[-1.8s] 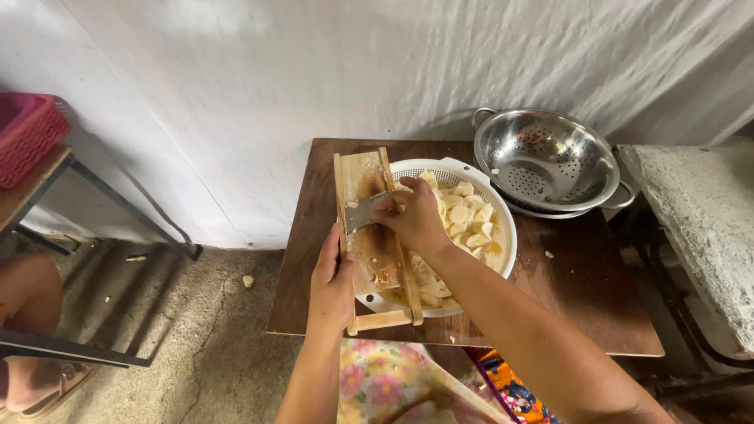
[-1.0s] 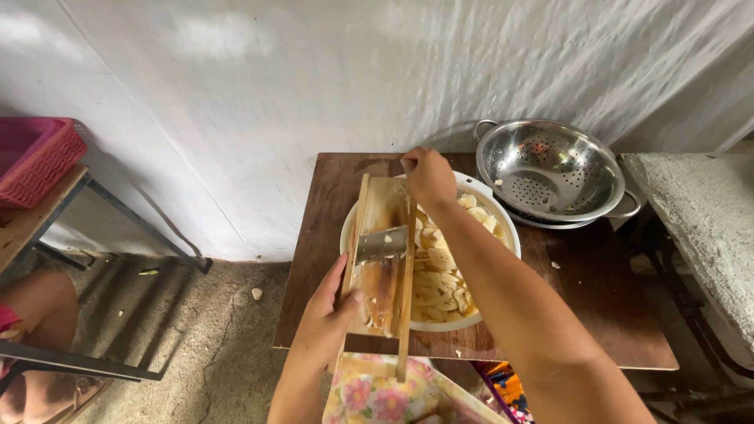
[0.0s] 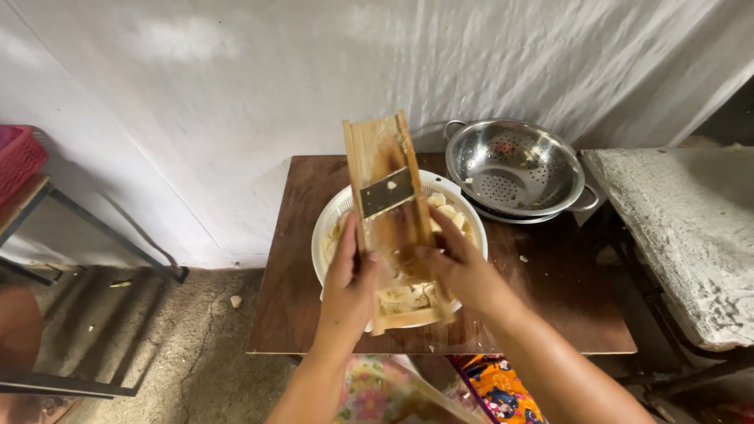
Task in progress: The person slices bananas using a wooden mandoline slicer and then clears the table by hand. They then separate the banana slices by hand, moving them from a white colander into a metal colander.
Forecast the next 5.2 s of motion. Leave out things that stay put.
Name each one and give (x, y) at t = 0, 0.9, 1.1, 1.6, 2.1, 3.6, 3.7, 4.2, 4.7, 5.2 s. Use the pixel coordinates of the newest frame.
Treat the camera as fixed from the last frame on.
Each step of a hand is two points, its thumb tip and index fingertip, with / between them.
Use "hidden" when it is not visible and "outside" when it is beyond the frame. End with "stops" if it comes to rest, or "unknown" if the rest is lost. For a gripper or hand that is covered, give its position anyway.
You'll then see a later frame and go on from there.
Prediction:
wooden mandoline slicer: (395, 218) (541, 172) (541, 172) (541, 172) (541, 172) (540, 169) (540, 161) (554, 148) (552, 174) (555, 169)
white colander of banana slices: (399, 250) (361, 252) (344, 245) (341, 246) stops
metal colander: (514, 168) (514, 168) (514, 168) (514, 168) (514, 168) (506, 158) (507, 146) (436, 78) (489, 61) (539, 64)
left hand: (376, 252)/(355, 210) (299, 274)/(294, 234) (281, 269)/(275, 237) (277, 268)/(272, 234) (273, 258)/(270, 224) (478, 176)/(458, 161) (475, 165)/(458, 154) (399, 113)/(374, 86) (428, 111)/(414, 74) (452, 106)/(444, 80)
right hand: (421, 250)/(428, 210) (594, 185)/(592, 181) (533, 260)/(530, 250) (422, 259)/(416, 224) (378, 362)/(373, 333) (535, 208)/(581, 171) (533, 204)/(565, 175) (569, 187)/(571, 171) (539, 152)/(542, 125) (470, 130)/(459, 97)

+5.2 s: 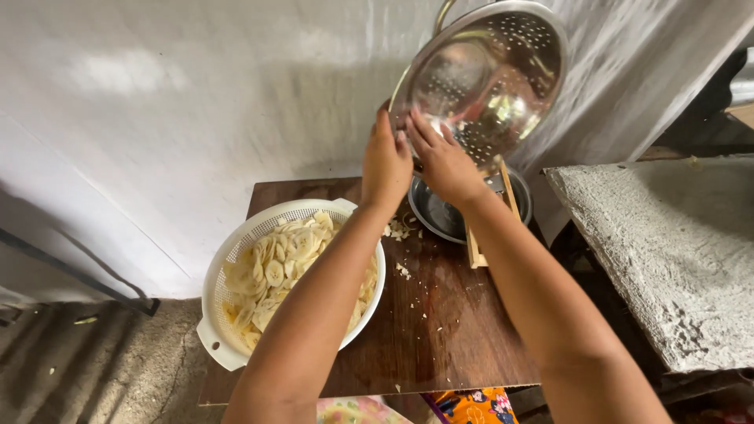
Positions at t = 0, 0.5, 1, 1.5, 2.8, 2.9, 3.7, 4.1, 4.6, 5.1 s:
wooden mandoline slicer: (492, 218) (492, 218) (492, 218) (492, 218) (492, 218) (492, 218) (492, 218) (492, 218) (477, 171) (468, 176)
metal colander: (481, 90) (485, 108) (492, 120) (461, 98) (468, 313) (464, 328) (501, 365) (595, 325) (550, 336) (487, 309)
steel bowl: (464, 204) (464, 204) (464, 204) (464, 204) (464, 204) (464, 204) (464, 204) (464, 204) (458, 179) (447, 185)
left hand: (399, 132)/(390, 106) (395, 139)/(389, 106) (398, 138)/(396, 111) (375, 135)/(371, 105) (393, 345)/(385, 306) (390, 358)/(381, 322) (405, 399)/(371, 355) (453, 252)/(464, 259) (457, 210)/(473, 211) (433, 219)/(414, 191)
right hand: (423, 155)/(408, 122) (466, 145)/(447, 120) (434, 166)/(433, 157) (434, 188)/(430, 157) (539, 353)/(578, 299) (542, 375)/(574, 319) (665, 388)/(679, 354) (675, 401)/(669, 376) (632, 382)/(646, 358) (557, 317)/(551, 298)

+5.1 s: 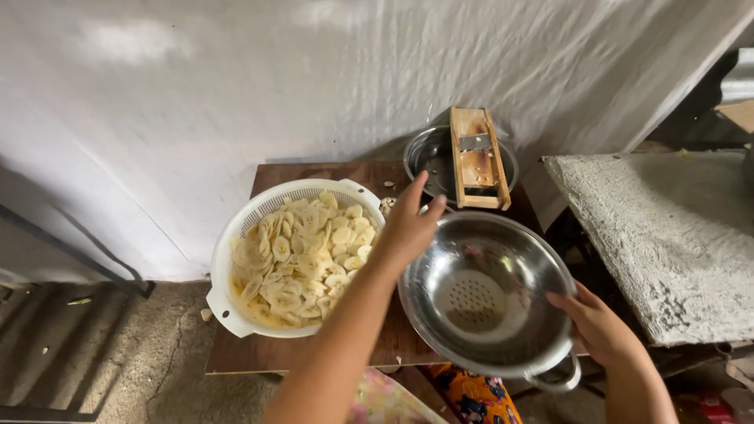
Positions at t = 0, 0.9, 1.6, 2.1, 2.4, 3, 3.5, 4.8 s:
metal colander: (487, 292) (467, 279) stops
handful of banana slices: hidden hidden hidden hidden hidden hidden (309, 219) (383, 228)
banana slice: hidden (352, 261) (398, 237) (435, 304) stops
banana slice: hidden hidden (318, 252) (376, 257) (386, 262) (445, 297) stops
left hand: (442, 198)/(423, 173) (305, 266)/(303, 265) (323, 251)/(328, 236) (378, 251)/(380, 251) (383, 254)/(384, 251) (315, 219)/(306, 204) (308, 237)/(325, 214) (387, 223)/(409, 212)
right hand: (554, 298)/(548, 282) (354, 285)/(347, 267) (411, 231)/(409, 219) (426, 251)/(426, 243) (399, 256)/(394, 247) (461, 293)/(453, 290) (442, 282)/(442, 269) (403, 219)/(403, 205)

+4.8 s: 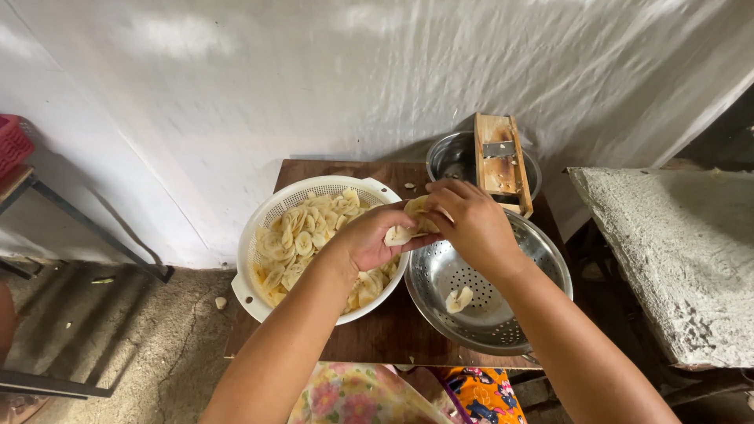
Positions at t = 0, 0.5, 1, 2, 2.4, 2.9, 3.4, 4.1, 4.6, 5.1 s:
handful of banana slices: (410, 224) (423, 234) (410, 225) (428, 237) (431, 237) (423, 239) (437, 248) (443, 263) (441, 262) (439, 255)
banana slice: hidden hidden hidden (477, 245) (480, 263) stops
left hand: (413, 219)/(435, 210) (420, 219)/(437, 216) (399, 216)/(411, 206) (425, 238)/(428, 220) (432, 243)/(431, 219) (420, 242)/(424, 224) (426, 277)/(437, 229) (432, 268)/(440, 243) (444, 272)/(442, 249) (437, 267)/(441, 240)
right hand: (430, 216)/(432, 202) (452, 233)/(455, 227) (457, 266)/(452, 260) (489, 247)/(487, 242) (470, 243)/(469, 228) (485, 254)/(480, 243) (451, 277)/(443, 254) (460, 278)/(465, 266) (467, 294)/(457, 277) (488, 303)/(486, 298)

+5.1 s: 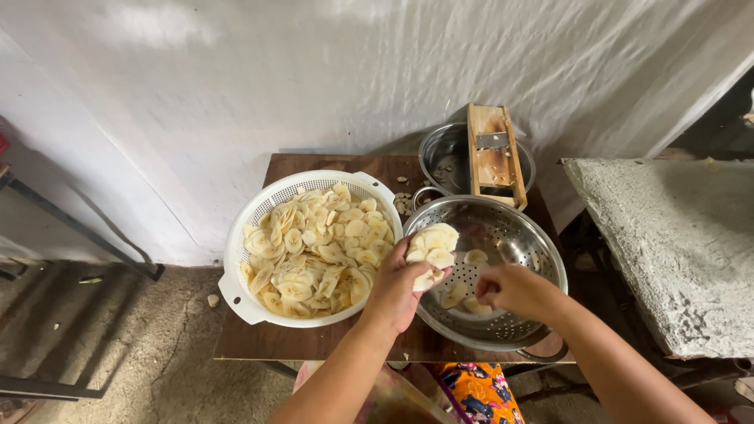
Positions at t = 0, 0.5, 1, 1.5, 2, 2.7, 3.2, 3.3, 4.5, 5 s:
handful of banana slices: (432, 251) (441, 256) (441, 249) (434, 239) (438, 234) (433, 234) (426, 233) (426, 232) (434, 238) (442, 245)
left hand: (430, 263)/(434, 235) (435, 272)/(437, 239) (434, 277)/(440, 230) (426, 264)/(431, 222) (424, 253)/(436, 219) (417, 249)/(430, 221) (413, 249)/(421, 219) (411, 246)/(422, 218) (419, 253)/(431, 224) (442, 284)/(434, 229)
right hand: (483, 298)/(480, 293) (458, 277)/(460, 261) (483, 280)/(482, 262) (464, 268)/(462, 256) (462, 277)/(464, 267) (449, 276)/(449, 254) (470, 257)/(471, 245) (473, 259)/(472, 249) (444, 281)/(445, 269) (478, 276)/(481, 261)

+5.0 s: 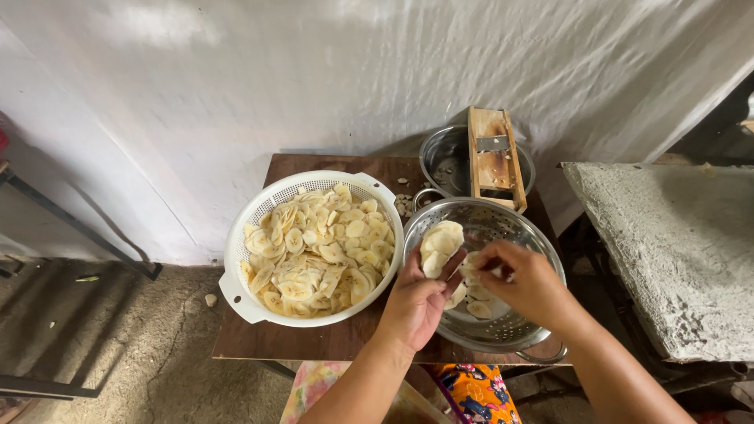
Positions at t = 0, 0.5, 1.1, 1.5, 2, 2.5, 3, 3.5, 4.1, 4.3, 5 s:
handful of banana slices: (441, 247) (442, 249) (442, 248) (443, 248) (445, 249) (444, 258) (443, 259) (437, 251) (430, 261) (428, 260) (416, 246)
left hand: (441, 286)/(434, 232) (441, 281)/(437, 236) (440, 277)/(438, 237) (436, 273)/(436, 236) (438, 269)/(441, 240) (428, 265)/(439, 244) (429, 258)/(441, 249) (420, 247)/(434, 239) (418, 253)/(431, 251) (416, 251)/(427, 249) (408, 256)/(409, 236)
right hand: (476, 278)/(480, 264) (506, 304)/(503, 295) (497, 309)/(499, 300) (496, 306)/(493, 299) (498, 296)/(495, 288) (456, 264)/(455, 240) (452, 263)/(455, 246) (447, 253)/(452, 240) (444, 267)/(439, 247) (446, 262)/(449, 245) (437, 257)/(431, 241)

